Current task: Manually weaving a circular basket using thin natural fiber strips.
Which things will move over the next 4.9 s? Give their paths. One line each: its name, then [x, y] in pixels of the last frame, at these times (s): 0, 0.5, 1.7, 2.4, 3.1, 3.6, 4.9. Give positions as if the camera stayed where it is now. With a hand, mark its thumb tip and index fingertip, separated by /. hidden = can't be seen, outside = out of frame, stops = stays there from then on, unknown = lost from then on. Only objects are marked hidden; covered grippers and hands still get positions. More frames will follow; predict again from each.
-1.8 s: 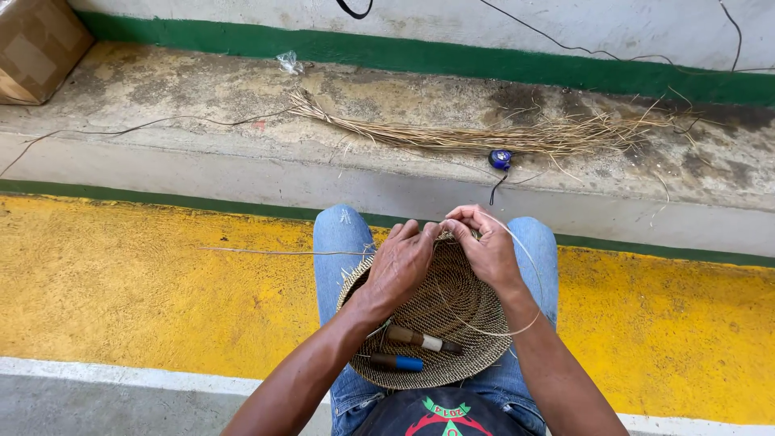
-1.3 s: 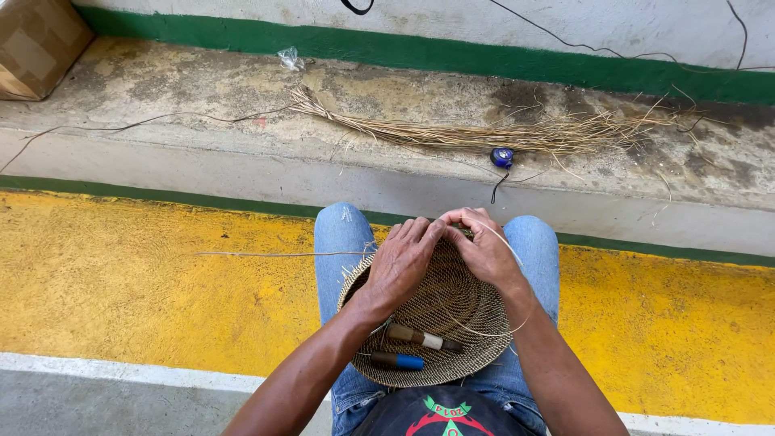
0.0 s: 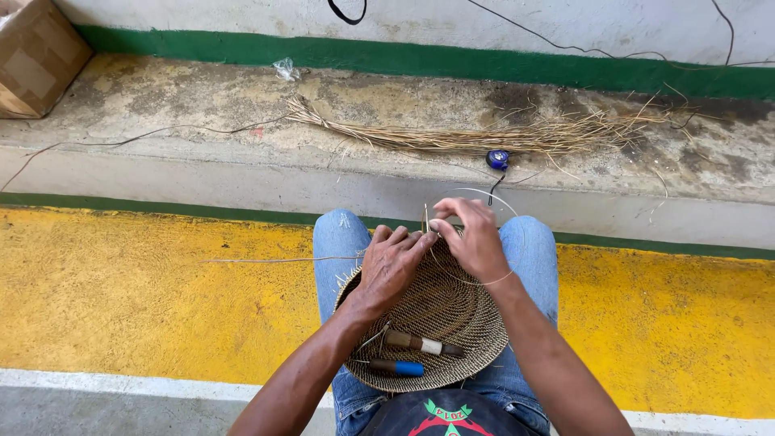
thin pale fiber weaving strip: [515, 218] [463, 200] [451, 315] [457, 325] [465, 192] [503, 133] [479, 338]
left hand: [415, 250]/[432, 230] [420, 250]/[431, 230] [420, 255]/[427, 239] [433, 239]/[445, 243] [436, 256]/[433, 245] [421, 260]/[436, 239] [412, 248]/[437, 228]
right hand: [430, 228]/[433, 222] [443, 281]/[432, 274] [464, 250]/[465, 237] [465, 251]/[473, 239] [461, 272]/[454, 265] [460, 230]/[459, 227] [512, 315]/[511, 303]

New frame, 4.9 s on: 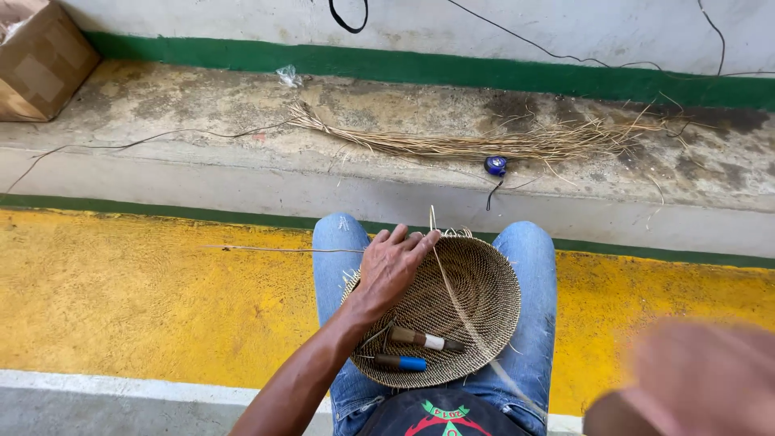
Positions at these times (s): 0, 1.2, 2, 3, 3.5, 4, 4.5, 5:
thin pale fiber weaving strip: [475, 332] [487, 327] [518, 249] [471, 207] [463, 307] [527, 258] [447, 165] [435, 183]
right hand: [506, 309]/[505, 297] [440, 234]/[439, 230] [444, 247]/[449, 241] [466, 320]/[452, 308] [436, 269]/[436, 256] [448, 250]/[441, 248] [441, 241]/[446, 227] [434, 265]/[431, 261]

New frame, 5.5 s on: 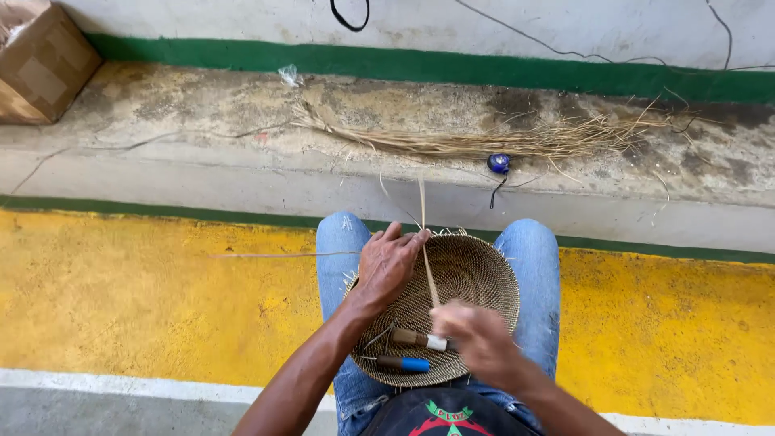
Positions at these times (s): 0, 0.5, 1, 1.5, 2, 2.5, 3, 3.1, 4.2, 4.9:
thin pale fiber weaving strip: [429, 269] [434, 253] [591, 328] [574, 323] [557, 345] [566, 287] [448, 220] [451, 220] [460, 182] [604, 337]
left hand: [412, 243]/[426, 227] [410, 239]/[424, 217] [426, 253]/[437, 213] [421, 253]/[430, 213] [419, 254]/[423, 232] [410, 257]/[418, 237] [426, 256]/[417, 246] [427, 255]/[418, 247] [410, 257]/[428, 228] [401, 247]/[422, 227]
right hand: [446, 330]/[438, 317] [766, 294]/[758, 271] [452, 224]/[450, 216] [444, 231]/[439, 222] [446, 236]/[444, 231] [445, 244]/[444, 228] [439, 275]/[435, 263] [439, 275]/[434, 263] [426, 253]/[429, 244] [615, 287]/[606, 267]

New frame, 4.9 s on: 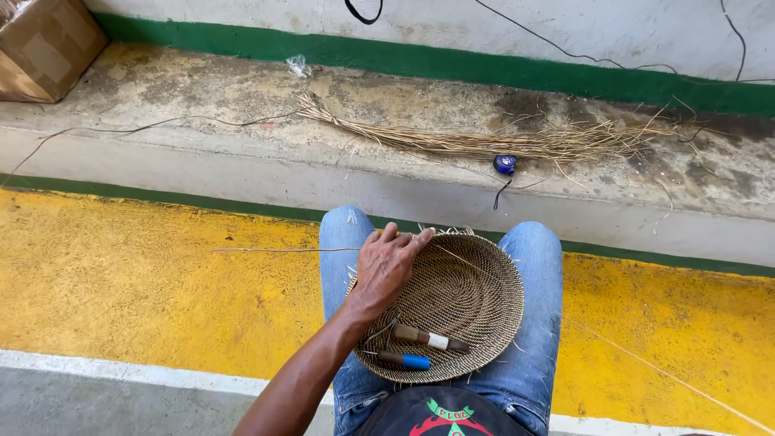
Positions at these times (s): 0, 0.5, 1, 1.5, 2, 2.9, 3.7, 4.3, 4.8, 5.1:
thin pale fiber weaving strip: [618, 348] [533, 383] [549, 341] [484, 291] [441, 210] [446, 176] [420, 241] [456, 302] [463, 302] [451, 280]
left hand: [408, 247]/[430, 228] [417, 251]/[429, 234] [422, 257]/[426, 237] [414, 250]/[418, 238] [417, 249]/[415, 243] [412, 247]/[423, 230] [410, 250]/[423, 233] [411, 244]/[417, 228] [413, 244]/[415, 231] [418, 243]/[417, 234]
right hand: [630, 298]/[622, 278] [550, 227]/[537, 214] [444, 225]/[443, 221] [432, 232]/[430, 225] [431, 240]/[433, 235] [426, 250]/[424, 239] [408, 207]/[405, 201] [427, 223]/[427, 220] [426, 231]/[425, 226] [437, 214]/[427, 206]

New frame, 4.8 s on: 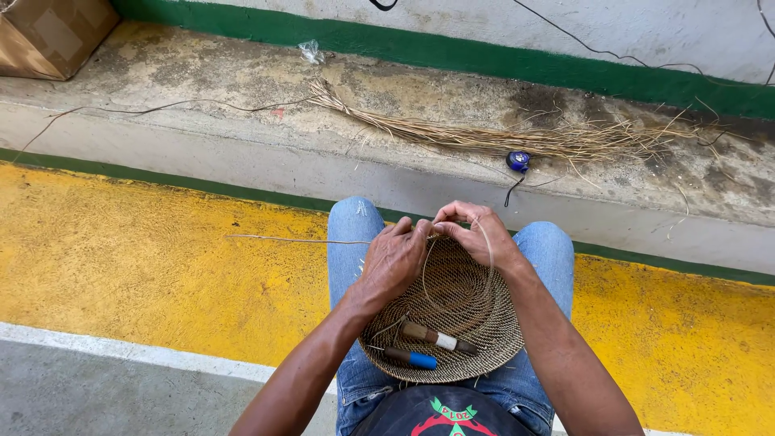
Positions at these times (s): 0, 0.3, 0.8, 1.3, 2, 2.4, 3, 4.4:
thin pale fiber weaving strip: [472, 302] [461, 279] [514, 313] [520, 247] [483, 184] [468, 192] [431, 219] [436, 197]
left hand: [423, 241]/[425, 228] [429, 240]/[428, 231] [430, 256]/[437, 239] [436, 252]/[436, 240] [423, 248]/[441, 228] [423, 245]/[434, 227] [423, 245]/[422, 236] [411, 245]/[423, 228]
right hand: [437, 228]/[436, 222] [449, 211]/[439, 203] [466, 244]/[468, 233] [451, 249]/[457, 237] [456, 225]/[457, 218] [463, 269]/[461, 258] [441, 236]/[439, 231] [438, 268]/[441, 263]

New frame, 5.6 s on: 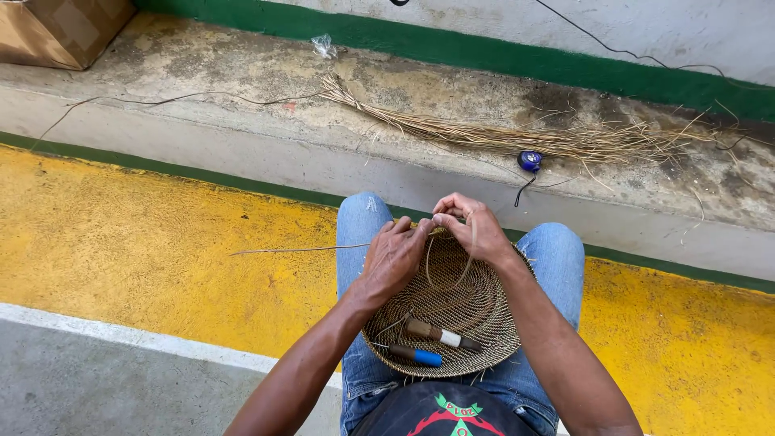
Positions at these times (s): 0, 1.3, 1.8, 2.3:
thin pale fiber weaving strip: [455, 285] [465, 269] [461, 188] [448, 199]
right hand: [438, 217]/[437, 214] [441, 219]/[444, 215] [440, 257]/[437, 242] [435, 271]/[434, 245]

